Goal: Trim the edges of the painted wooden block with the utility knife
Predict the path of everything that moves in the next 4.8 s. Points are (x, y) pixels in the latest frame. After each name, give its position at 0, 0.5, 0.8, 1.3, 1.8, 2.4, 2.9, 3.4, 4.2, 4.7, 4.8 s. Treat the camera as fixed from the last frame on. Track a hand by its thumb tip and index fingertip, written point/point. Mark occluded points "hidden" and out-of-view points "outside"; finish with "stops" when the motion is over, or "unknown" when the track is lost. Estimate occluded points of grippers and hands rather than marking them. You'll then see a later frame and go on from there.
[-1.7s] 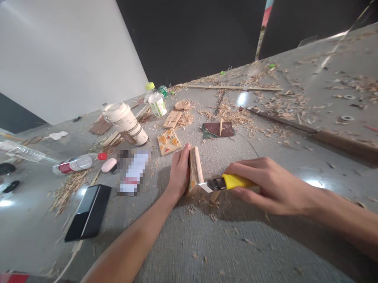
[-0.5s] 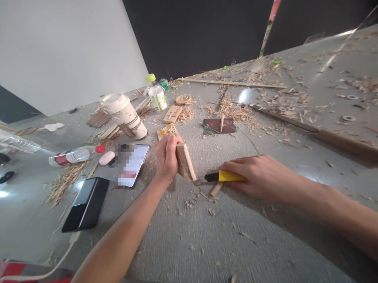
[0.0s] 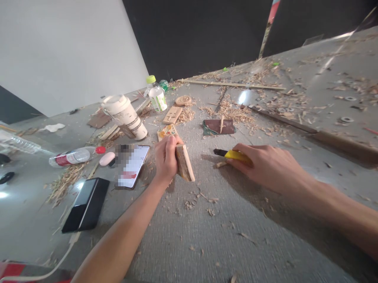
painted wooden block: (185, 163) (197, 177) (198, 178) (194, 175) (195, 172) (197, 172) (204, 187) (199, 176) (200, 179) (192, 171) (191, 169)
yellow and black utility knife: (232, 156) (229, 169) (231, 167) (239, 156) (231, 170) (229, 170) (263, 128) (231, 173) (231, 175) (234, 165) (231, 178)
left hand: (172, 136)/(180, 156) (191, 146)/(193, 166) (194, 148)/(195, 167) (184, 142)/(192, 167) (184, 143)/(196, 160) (188, 143)/(196, 161) (195, 153)/(201, 175) (185, 144)/(193, 166) (190, 146)/(193, 167) (181, 139)/(188, 163) (181, 139)/(188, 162)
right hand: (229, 160)/(236, 157) (230, 176)/(227, 170) (231, 174)/(227, 167) (239, 160)/(239, 156) (234, 177)/(229, 171) (233, 176)/(227, 171) (261, 136)/(259, 136) (234, 177)/(227, 171) (235, 181)/(226, 174) (237, 171)/(231, 165) (234, 183)/(228, 178)

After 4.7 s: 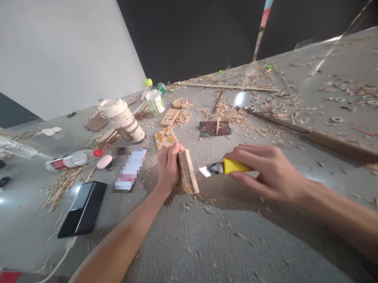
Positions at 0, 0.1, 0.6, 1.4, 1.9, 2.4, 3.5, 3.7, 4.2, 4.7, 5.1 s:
painted wooden block: (188, 172) (187, 171) (191, 174) (190, 173) (200, 188) (192, 183) (189, 181) (190, 175) (199, 185) (195, 177) (199, 177)
yellow and black utility knife: (229, 166) (225, 178) (224, 174) (222, 184) (243, 143) (223, 190) (233, 154) (222, 187) (233, 165) (223, 185) (230, 177)
left hand: (177, 141)/(184, 165) (177, 141)/(184, 164) (178, 143)/(185, 164) (180, 142)/(188, 164) (194, 153)/(198, 176) (187, 146)/(193, 173) (189, 148)/(196, 175) (187, 145)/(193, 171) (196, 148)/(193, 174) (190, 145)/(197, 171) (194, 148)/(194, 171)
right hand: (231, 172)/(226, 166) (229, 184)/(223, 178) (226, 181)/(220, 172) (228, 190)/(218, 181) (243, 152)/(239, 148) (230, 198)/(219, 190) (233, 162)/(230, 158) (225, 202)/(217, 186) (240, 162)/(229, 162) (225, 204)/(219, 186) (224, 175)/(234, 175)

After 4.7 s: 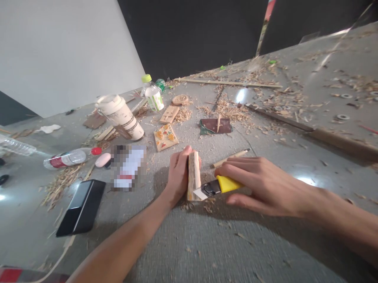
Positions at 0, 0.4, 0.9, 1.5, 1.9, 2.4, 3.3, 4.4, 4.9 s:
painted wooden block: (194, 176) (199, 176) (199, 180) (200, 185) (202, 183) (197, 179) (195, 173) (204, 179) (197, 182)
yellow and black utility knife: (224, 185) (231, 176) (230, 178) (245, 147) (235, 182) (234, 177) (232, 182) (228, 181) (227, 183)
right hand: (226, 204)/(219, 185) (224, 174)/(235, 174) (233, 171)/(242, 182) (247, 143)/(254, 160) (238, 174)/(246, 183) (236, 170)/(246, 180) (234, 174)/(243, 185) (225, 192)/(236, 185) (219, 201)/(220, 181)

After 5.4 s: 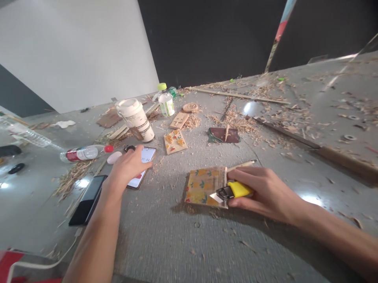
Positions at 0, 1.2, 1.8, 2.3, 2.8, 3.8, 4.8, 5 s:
painted wooden block: (206, 187) (197, 169) (194, 167) (193, 166) (191, 165) (191, 165) (188, 161) (190, 162)
left hand: (150, 162)/(143, 151) (212, 196)/(205, 157) (211, 195)/(199, 155) (208, 190)/(192, 148) (207, 186)/(191, 147) (205, 187)/(190, 146) (205, 178)/(183, 143) (205, 180)/(184, 143)
right hand: (228, 205)/(228, 189) (230, 195)/(224, 183) (231, 194)/(226, 186) (231, 194)/(226, 186) (231, 194)/(226, 186) (231, 194)/(226, 186) (234, 193)/(229, 184) (234, 193)/(230, 184)

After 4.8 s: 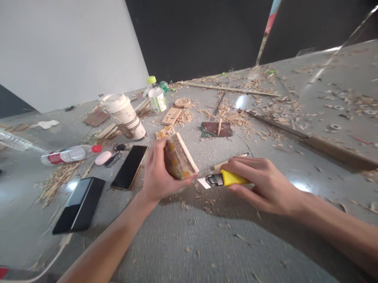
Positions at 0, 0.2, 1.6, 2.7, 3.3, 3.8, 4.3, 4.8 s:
painted wooden block: (180, 157) (181, 158) hidden (175, 154) (187, 166) (190, 166) (189, 164) (164, 146)
yellow and black utility knife: (227, 178) (227, 178) (229, 187) (257, 138) (227, 177) (224, 182) (228, 181) (228, 204)
right hand: (227, 187)/(222, 179) (227, 187)/(223, 179) (230, 194)/(224, 178) (245, 145)/(249, 142) (222, 187)/(223, 181) (216, 189)/(225, 189) (222, 191)/(223, 189) (230, 201)/(230, 207)

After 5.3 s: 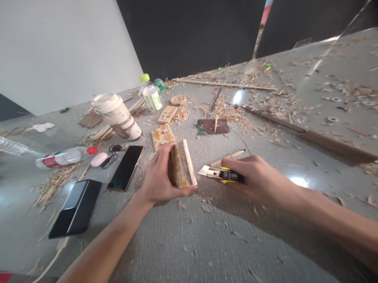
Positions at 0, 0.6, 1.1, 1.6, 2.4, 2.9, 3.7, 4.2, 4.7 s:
painted wooden block: (183, 164) (189, 170) (182, 161) (186, 166) (192, 168) (163, 151) (184, 164) (170, 150) (160, 144)
yellow and black utility knife: (225, 175) (228, 184) (229, 168) (226, 179) (233, 180) (227, 180) (222, 181) (227, 171) (216, 214)
left hand: (197, 187)/(180, 142) (204, 194)/(188, 147) (195, 180)/(175, 139) (203, 188)/(183, 143) (211, 197)/(191, 148) (178, 168)/(162, 138) (203, 190)/(186, 144) (181, 163)/(162, 134) (179, 157)/(165, 138)
right hand: (220, 178)/(230, 182) (224, 192)/(228, 192) (225, 173)/(231, 176) (219, 184)/(228, 186) (229, 188)/(229, 189) (224, 185)/(231, 189) (215, 189)/(225, 190) (221, 178)/(229, 182) (218, 206)/(221, 211)

